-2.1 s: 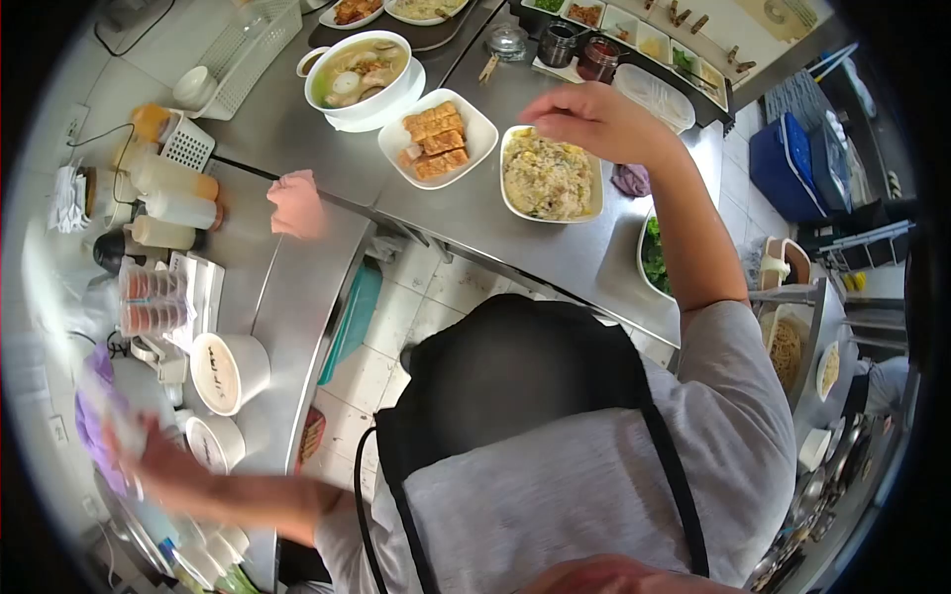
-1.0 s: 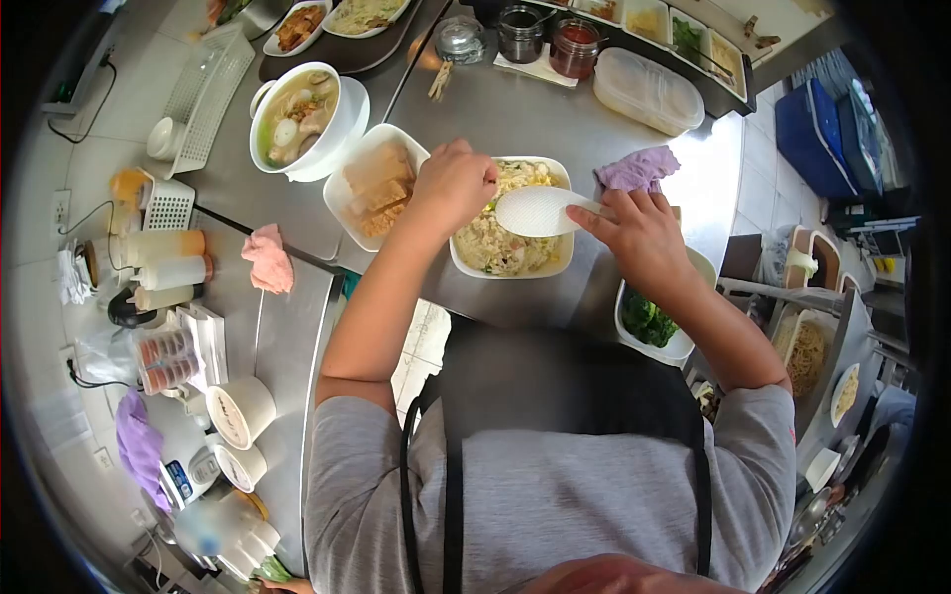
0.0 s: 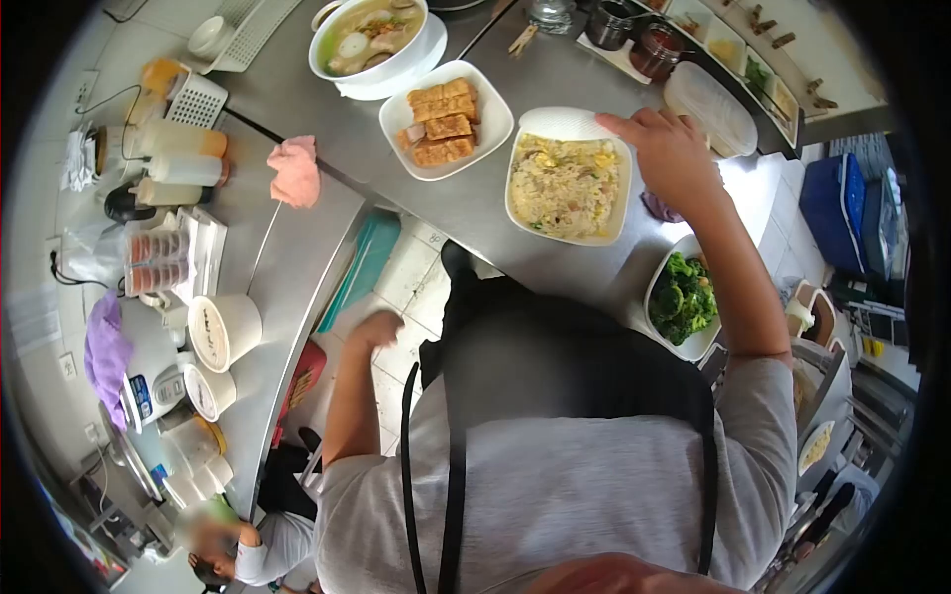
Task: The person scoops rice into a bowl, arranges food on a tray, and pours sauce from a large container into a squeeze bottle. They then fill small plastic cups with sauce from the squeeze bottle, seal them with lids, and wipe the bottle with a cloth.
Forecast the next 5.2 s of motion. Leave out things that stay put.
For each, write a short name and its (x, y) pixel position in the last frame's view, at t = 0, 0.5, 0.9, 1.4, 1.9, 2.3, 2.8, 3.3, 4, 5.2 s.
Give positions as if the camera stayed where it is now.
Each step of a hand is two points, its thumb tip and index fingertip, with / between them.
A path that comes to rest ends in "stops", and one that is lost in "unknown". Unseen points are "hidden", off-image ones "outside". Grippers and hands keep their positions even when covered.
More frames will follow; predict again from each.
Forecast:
white rice paddle: (576, 125) (591, 169) (609, 170) (577, 194) (574, 141) (644, 138) (625, 161) (621, 202) (679, 103) (763, 92)
square white bowl of fried rice: (568, 183) (568, 183) (569, 183) (568, 181) (569, 182) (581, 188) (584, 189) (581, 187) (599, 187) (578, 189)
small purple cloth: (658, 206) (658, 206) (658, 206) (658, 206) (658, 206) (658, 206) (658, 206) (658, 206) (658, 206) (589, 114)
left hand: (407, 332)/(403, 333) (455, 244)/(463, 246) (523, 203)/(526, 182) (515, 201)/(525, 184) (516, 202)/(526, 186) (545, 234)/(532, 205) (560, 236)/(525, 182) (567, 233)/(528, 173) (465, 337)/(479, 311) (533, 152)/(543, 154)
right hand: (643, 140)/(608, 120) (666, 188)/(630, 164) (677, 186)/(645, 170) (643, 196)/(611, 189) (634, 153)/(604, 136) (687, 198)/(677, 159) (668, 231)/(654, 187) (680, 262)/(657, 225) (743, 172)/(727, 131) (608, 137)/(603, 137)

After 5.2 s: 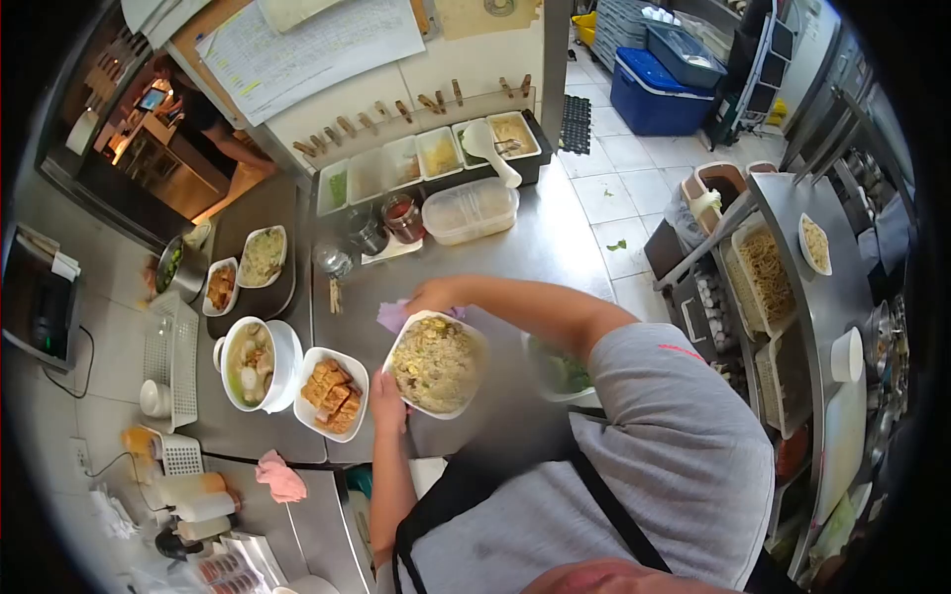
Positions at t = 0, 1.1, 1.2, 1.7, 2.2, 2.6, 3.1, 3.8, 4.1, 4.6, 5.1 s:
square white bowl of fried rice: (435, 364) (401, 324) (391, 311) stops
small purple cloth: (398, 313) (477, 345) (479, 346) hidden hidden hidden hidden hidden hidden hidden hidden
small white sauce dish: hidden hidden hidden hidden hidden (161, 358) (207, 425) stops
squeeze bottle of brown sauce: hidden hidden hidden hidden hidden hidden hidden (152, 379) (153, 386) (142, 386) (171, 371)
left hand: (386, 372)/(397, 365) (375, 378)/(384, 379) (342, 404)/(353, 398) (118, 438)/(119, 442) (120, 435)/(117, 437) (125, 433)/(126, 436) (80, 446)/(66, 440) (148, 436)/(123, 420) (148, 443)/(131, 430) (145, 439)/(137, 430) (151, 433)/(141, 426)
right hand: (415, 320)/(418, 318) (458, 322)/(472, 323) (460, 322)/(475, 315) (180, 344)/(186, 331) (183, 346)/(185, 340) (157, 364)/(158, 359) (213, 437)/(209, 430) (157, 406)/(156, 380) (161, 411)/(157, 383) (145, 402)/(141, 382) (160, 372)/(168, 369)

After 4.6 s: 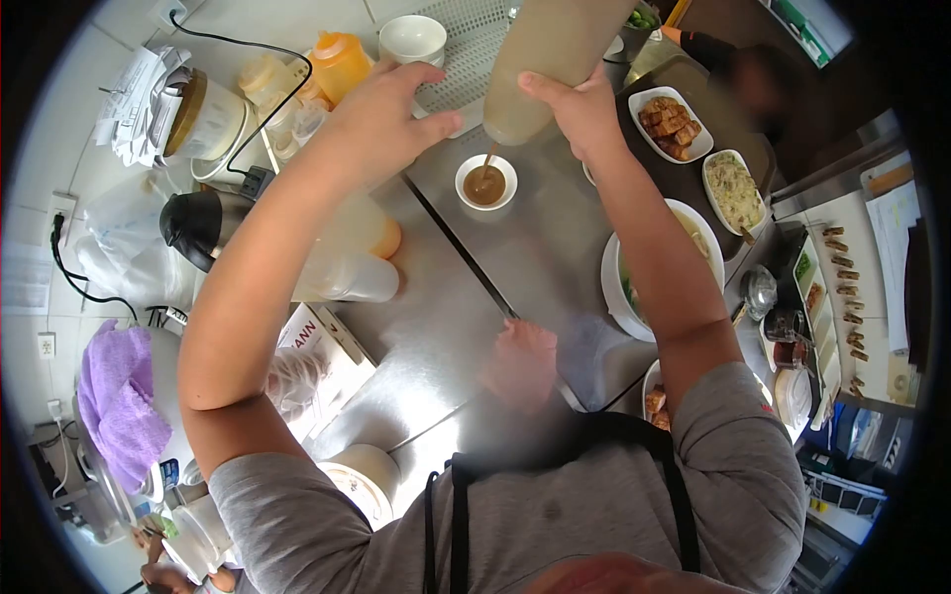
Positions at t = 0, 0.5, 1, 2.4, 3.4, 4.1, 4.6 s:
small white sauce dish: (591, 171) (591, 171) hidden (603, 158) (539, 134) stops
squeeze bottle of brown sauce: (550, 62) (592, 115) outside hidden hidden hidden hidden
white soup bowl on a saucer: (664, 267) (664, 267) (664, 267) (665, 269) (636, 240) (615, 205) (615, 204)
left hand: (454, 119)/(435, 75) (476, 128)/(436, 77) outside (616, 182)/(588, 129) (596, 171)/(572, 186) (591, 155)/(583, 177) unknown
right hand: (521, 79)/(543, 51) (587, 95)/(573, 95) outside (718, 310)/(695, 297) (694, 283)/(675, 276) (675, 246)/(660, 255) (731, 322)/(760, 311)

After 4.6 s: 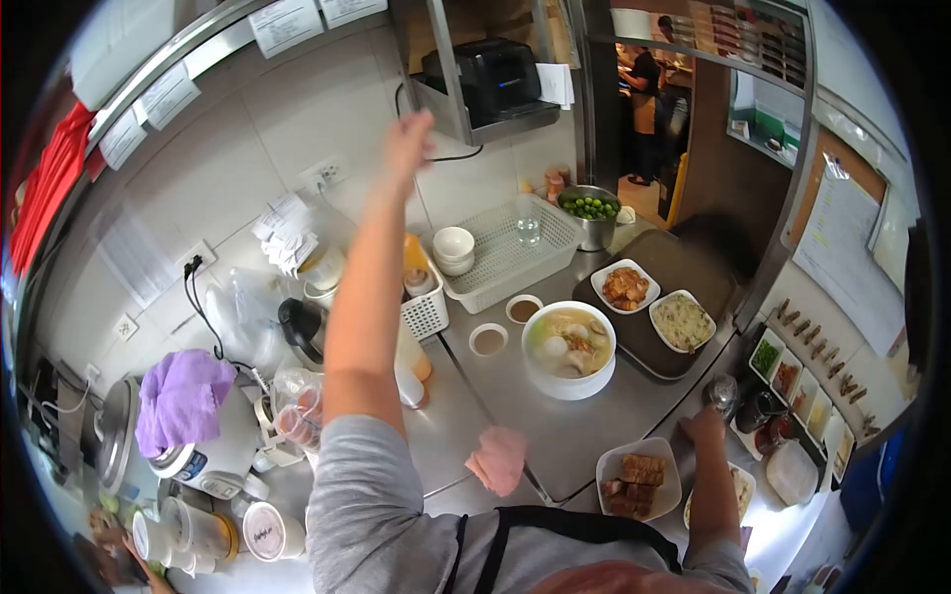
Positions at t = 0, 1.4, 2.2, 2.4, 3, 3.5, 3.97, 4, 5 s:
square white dish of fried pork: (637, 480) (637, 480) (637, 480) (637, 480) (637, 480) (637, 480) (637, 480) (637, 480) (648, 455)
white paper order ticket: (351, 9) (291, 20) hidden hidden hidden hidden hidden hidden hidden
bunch of wooden clothespins: hidden hidden (737, 382) (757, 390) (865, 416) hidden hidden hidden hidden
left hand: (427, 117)/(422, 122) (297, 24)/(297, 29) (466, 72)/(460, 76) (548, 198)/(547, 196) (558, 500)/(554, 489) (569, 503)/(565, 494) (572, 567)/(572, 564) (569, 573)/(569, 571) (627, 486)/(628, 481)
right hand: (688, 420)/(718, 405) (693, 427)/(709, 404) (746, 404)/(744, 406) (768, 406)/(763, 407) (872, 421)/(872, 419) (857, 366)/(859, 363) (784, 298)/(787, 294) (784, 296)/(787, 291) (758, 480)/(757, 477)

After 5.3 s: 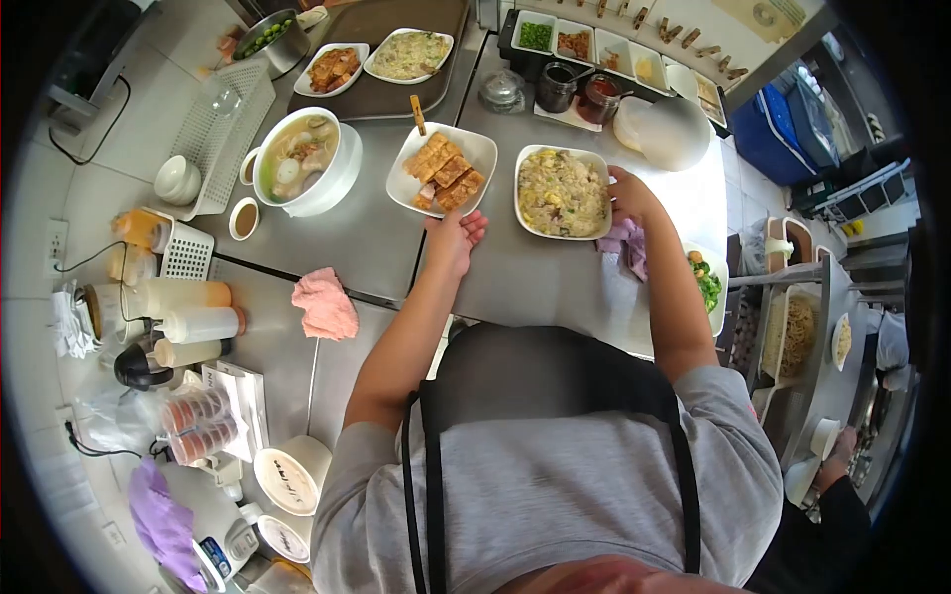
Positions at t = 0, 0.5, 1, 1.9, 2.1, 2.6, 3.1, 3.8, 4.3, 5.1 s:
square white bowl of fried rice: (563, 193) (533, 180) stops
small purple cloth: (626, 245) (619, 242) (595, 206) (438, 316) (523, 260) (743, 354) (673, 235) (662, 256) (632, 295) (683, 280)
square white bowl of broccoli: (704, 287) (704, 287) (704, 287) (704, 287) (704, 287) (704, 287) (670, 301) (645, 312) (666, 232) (640, 264)
wooden clothespin: (419, 114) (403, 115) stops
left hand: (460, 208)/(462, 205) (459, 199)/(465, 200) (464, 204)/(468, 209) (441, 366)/(453, 361) (469, 347)/(469, 345) (668, 297)/(657, 293) (633, 296)/(635, 284) (620, 277)/(620, 267) (617, 227)/(614, 208) (599, 263)/(595, 243)
right hand: (605, 191)/(596, 172) (617, 200)/(629, 182) (587, 200)/(587, 175) (450, 321)/(441, 317) (524, 295)/(520, 278) (748, 352)/(747, 348) (676, 240)/(668, 228) (669, 257)/(658, 256) (676, 254)/(659, 245) (695, 249)/(687, 245)

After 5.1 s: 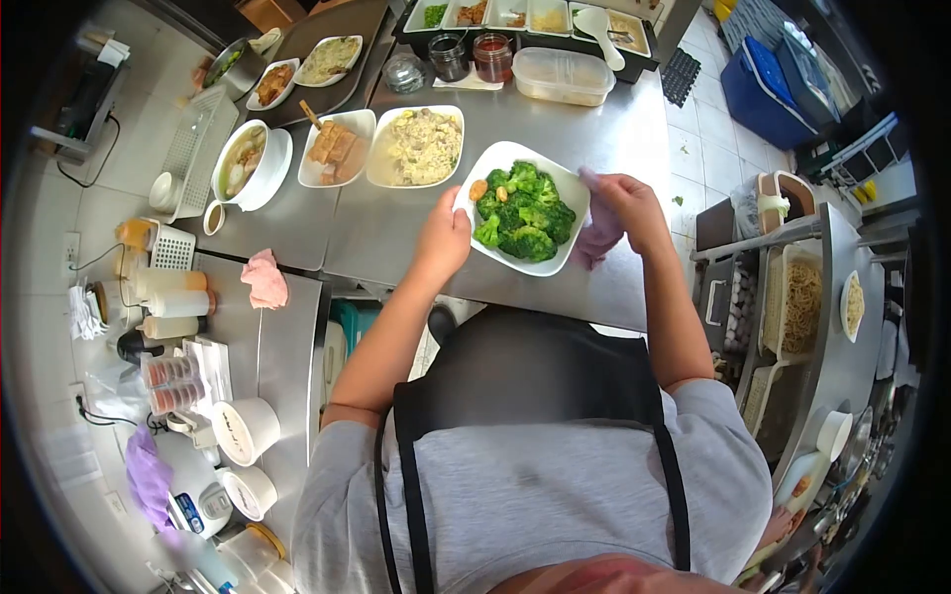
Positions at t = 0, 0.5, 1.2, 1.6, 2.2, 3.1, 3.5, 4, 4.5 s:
small purple cloth: (599, 226) (571, 189) (522, 172) (536, 164) (532, 141) (500, 168) stops
square white bowl of broccoli: (522, 208) (533, 250) (363, 233) stops
left hand: (462, 210)/(464, 192) (468, 232)/(475, 214) (326, 253)/(326, 239) (327, 243)/(328, 239) (366, 384)/(395, 370) (340, 497)/(351, 488) (328, 511)/(340, 505) (332, 540)/(337, 530) (243, 506)/(243, 506)
right hand: (594, 184)/(590, 182) (547, 165)/(542, 166) (503, 124)/(506, 103) (517, 134)/(518, 120) (516, 113)/(525, 95) (308, 434)/(312, 428) (348, 426)/(357, 421) (357, 431)/(366, 426) (277, 422)/(280, 410)

